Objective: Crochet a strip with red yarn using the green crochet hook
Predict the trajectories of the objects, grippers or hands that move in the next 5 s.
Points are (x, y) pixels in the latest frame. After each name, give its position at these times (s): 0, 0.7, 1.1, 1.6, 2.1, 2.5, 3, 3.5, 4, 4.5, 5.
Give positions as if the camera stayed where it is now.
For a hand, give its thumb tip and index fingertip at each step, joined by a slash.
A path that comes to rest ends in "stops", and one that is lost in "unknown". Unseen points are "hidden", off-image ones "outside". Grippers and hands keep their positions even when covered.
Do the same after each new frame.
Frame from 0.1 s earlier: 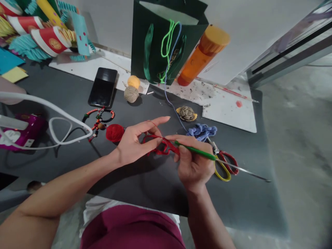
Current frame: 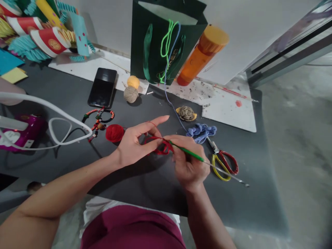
green crochet hook: (190, 153) (204, 140) (192, 143) (189, 148) (201, 137) (195, 138) (203, 136) (199, 136) (201, 135) (205, 137) (205, 138)
left hand: (165, 144)/(169, 133) (164, 140)/(167, 120) (168, 145)/(172, 122) (165, 141)/(167, 120) (166, 144)/(171, 125) (168, 144)/(172, 123) (166, 142)/(169, 119) stops
right hand: (173, 146)/(169, 143) (195, 138)/(190, 137) (181, 138)/(177, 139) (174, 143)/(173, 140) (194, 135)/(188, 137) (186, 135)/(181, 137) (196, 133)/(189, 136) (191, 132)/(185, 135) (194, 131)/(188, 135) (197, 133)/(191, 136) (197, 135)/(191, 137)

